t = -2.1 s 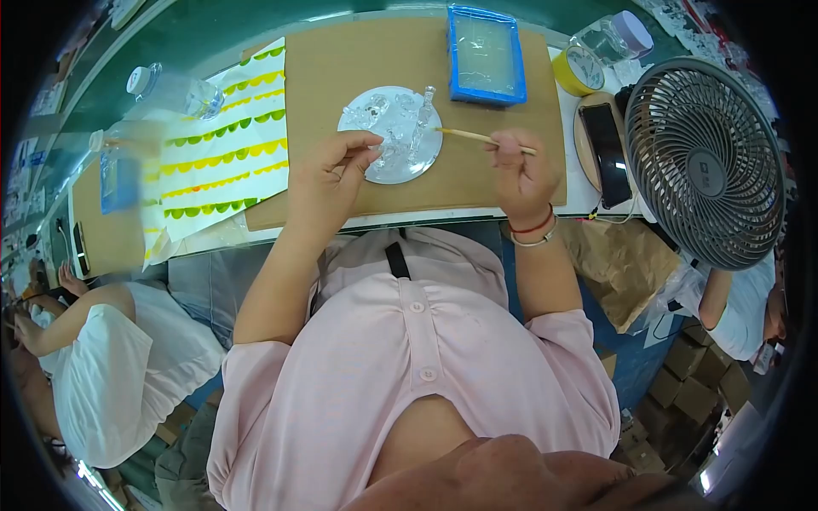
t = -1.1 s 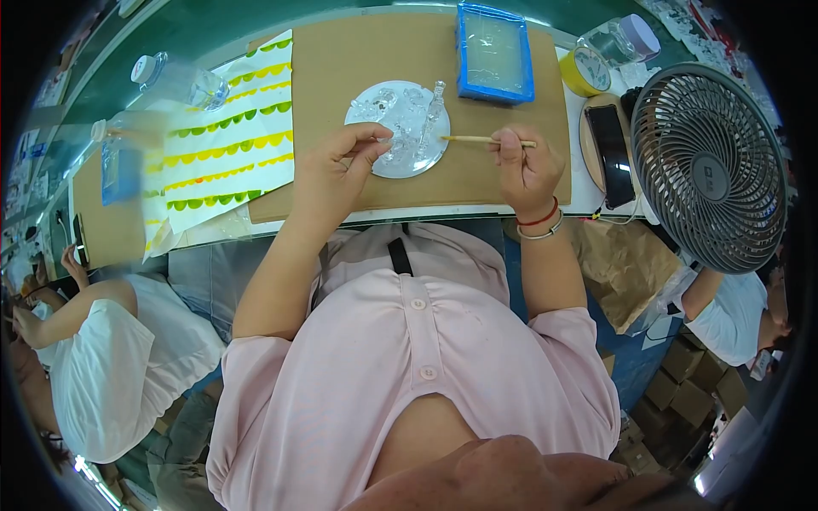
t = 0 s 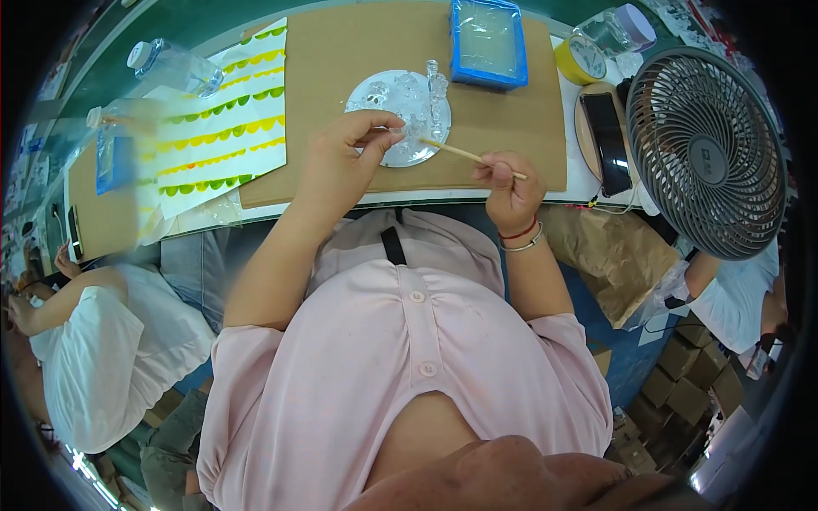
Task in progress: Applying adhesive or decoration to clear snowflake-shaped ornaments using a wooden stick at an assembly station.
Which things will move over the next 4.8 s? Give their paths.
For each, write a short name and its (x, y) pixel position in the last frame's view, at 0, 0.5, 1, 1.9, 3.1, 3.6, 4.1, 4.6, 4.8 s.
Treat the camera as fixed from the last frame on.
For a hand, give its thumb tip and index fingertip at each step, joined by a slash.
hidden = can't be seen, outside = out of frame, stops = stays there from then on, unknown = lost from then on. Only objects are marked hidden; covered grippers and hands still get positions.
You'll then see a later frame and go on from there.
wooden glue brush: (472, 157) (499, 139) (486, 162) (455, 186) (439, 170) (401, 66) (362, 99) (359, 99) (341, 96)
clear ornament on round white base: (400, 117) (402, 119) (402, 117) hidden outside outside stops
right hand: (490, 163)/(483, 157) (517, 143)/(508, 138) (498, 162)/(494, 161) (470, 187)/(467, 186) (458, 204)/(456, 193) (402, 155)/(403, 114) (378, 160)/(374, 129) (378, 163)/(372, 139) (371, 160)/(365, 137)

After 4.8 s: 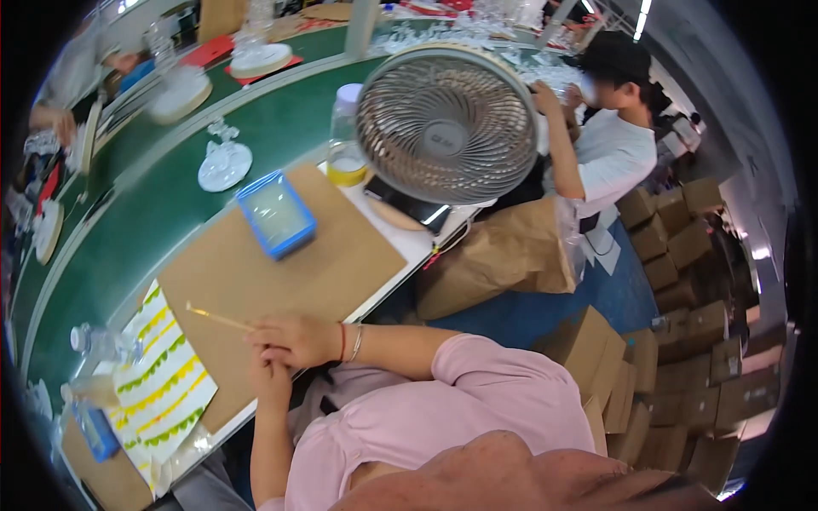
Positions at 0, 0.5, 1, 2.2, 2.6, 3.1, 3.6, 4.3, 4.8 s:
wooden glue brush: (224, 319) (217, 312) (213, 320) (221, 313) (218, 312) (217, 310) (220, 309) (243, 283) (245, 289)
left hand: (272, 345)/(270, 328) (267, 340)/(263, 319) (273, 341)/(267, 324) (274, 343)/(271, 324) (276, 340)/(273, 328) (279, 339)/(271, 326) (278, 339)/(277, 330) (297, 342)/(299, 334) (303, 337)/(295, 327)
right hand: (266, 353)/(250, 340) (274, 372)/(243, 333) (271, 372)/(242, 335) (273, 373)/(247, 341) (271, 374)/(244, 339) (271, 374)/(244, 341) (270, 371)/(244, 338) (277, 358)/(254, 326) (283, 351)/(259, 321)

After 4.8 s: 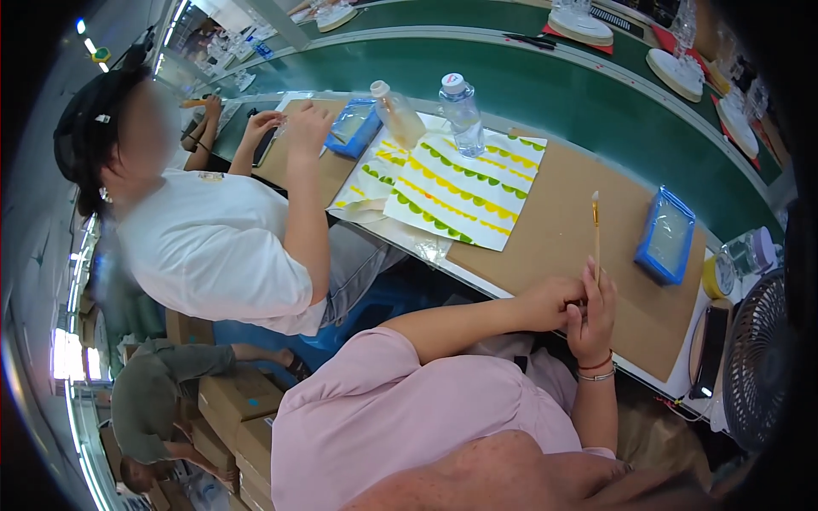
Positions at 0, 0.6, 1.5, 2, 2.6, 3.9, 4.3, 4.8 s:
wooden glue brush: (597, 239) (608, 238) (605, 235) (609, 236) (614, 249) (576, 245) (588, 244) (607, 252)
left hand: (579, 314)/(586, 303) (575, 315)/(587, 303) (578, 316)/(588, 304) (577, 309)/(590, 295) (578, 314)/(584, 296) (564, 301)/(564, 300) (564, 303)/(577, 297) (573, 320)/(570, 314)
right hand: (569, 304)/(586, 269) (571, 307)/(591, 266) (565, 311)/(585, 267) (567, 302)/(589, 265) (572, 307)/(582, 267) (598, 313)/(623, 298) (563, 304)/(571, 265) (568, 304)/(569, 275)

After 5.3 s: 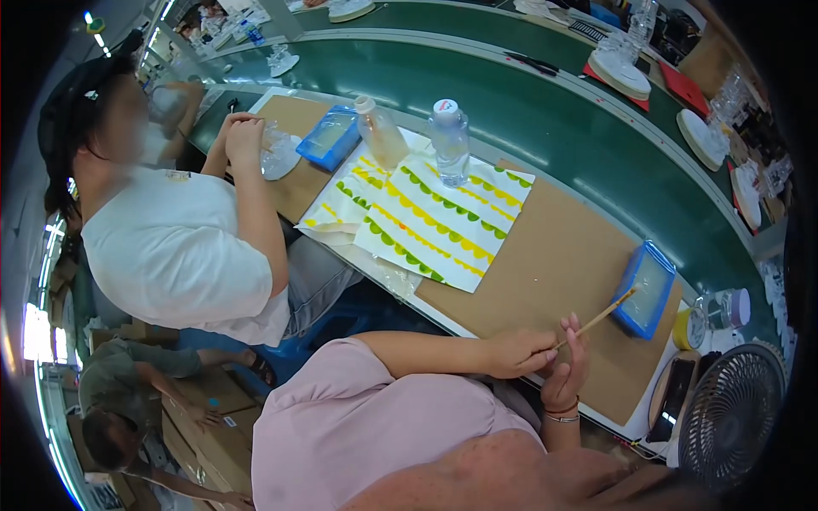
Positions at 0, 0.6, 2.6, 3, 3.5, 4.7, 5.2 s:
wooden glue brush: (594, 319) (593, 337) (585, 335) (583, 334) (584, 333) (597, 362) (577, 359)
left hand: (550, 357)/(543, 357) (546, 369)/(542, 361) (551, 386)/(550, 369) (542, 403)/(558, 366) (541, 403)/(562, 365) (535, 331)/(553, 321) (389, 46)/(400, 34)
right hand: (561, 369)/(567, 330) (557, 342)/(561, 322) (553, 353)/(556, 338) (555, 350)/(556, 337) (559, 348)/(560, 336) (552, 371)/(569, 349) (533, 367)/(547, 358)

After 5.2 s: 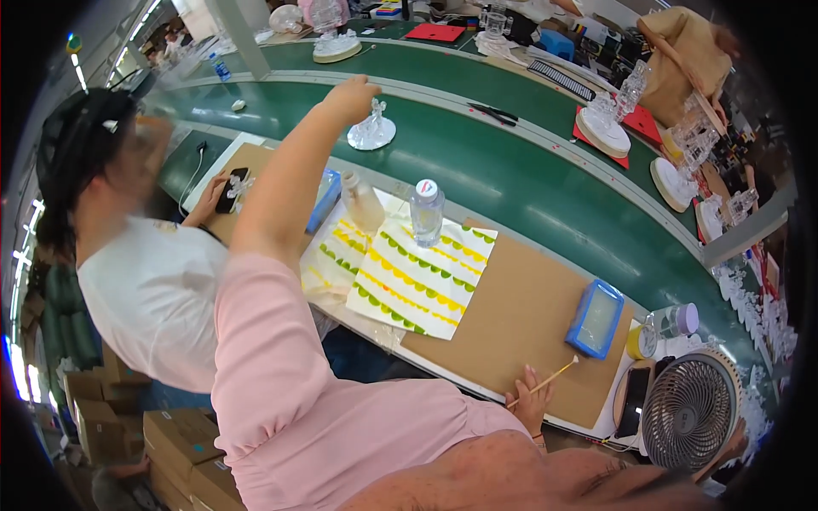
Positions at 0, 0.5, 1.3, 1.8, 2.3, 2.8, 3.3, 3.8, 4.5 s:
wooden glue brush: (543, 382) (543, 389) (608, 380) (605, 348) (603, 344) (601, 345) (600, 349) (569, 388) (542, 370)
clear ornament on round white base: (372, 129) (390, 139) (554, 322) (530, 333) stops
left hand: (367, 106)/(377, 92) (386, 117)/(385, 118) (531, 260)/(536, 250) (511, 316)/(519, 296) (509, 323)/(517, 307) (509, 320)/(518, 306) (517, 318)/(524, 307) stops
right hand: (505, 393)/(517, 384) (497, 401)/(511, 390) (616, 385)/(615, 382) (608, 345)/(613, 344) (608, 341)/(614, 342) (606, 345)/(612, 343) (607, 348)/(612, 347) (583, 394)/(586, 399) (540, 379)/(548, 376)

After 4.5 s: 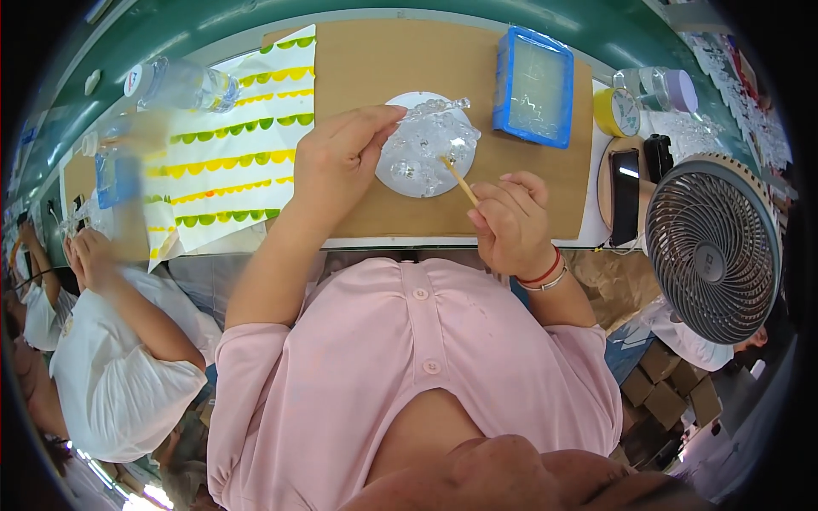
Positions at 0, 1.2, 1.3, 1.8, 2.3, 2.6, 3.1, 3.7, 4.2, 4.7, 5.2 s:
wooden glue brush: (468, 192) (436, 176) (431, 175) (431, 175) (422, 174) (435, 146) (469, 170) (463, 165) (500, 171) (523, 163) (516, 180)
left hand: (387, 126)/(397, 112) (395, 131)/(409, 112) (396, 138)/(409, 111) (395, 131)/(411, 111) (395, 139)/(414, 119) (391, 140)/(413, 118) (400, 129)/(412, 118) (399, 127)/(410, 116) (392, 130)/(406, 118) (389, 126)/(401, 116) (391, 124)/(399, 114)
right hand: (470, 204)/(479, 202) (444, 182)/(449, 179) (441, 190)/(446, 187) (434, 182)/(442, 179) (426, 191)/(427, 189) (445, 155)/(449, 153) (474, 181)/(486, 180) (469, 191)/(479, 188) (508, 178)/(518, 171) (532, 168)/(535, 165) (533, 192)/(537, 187)

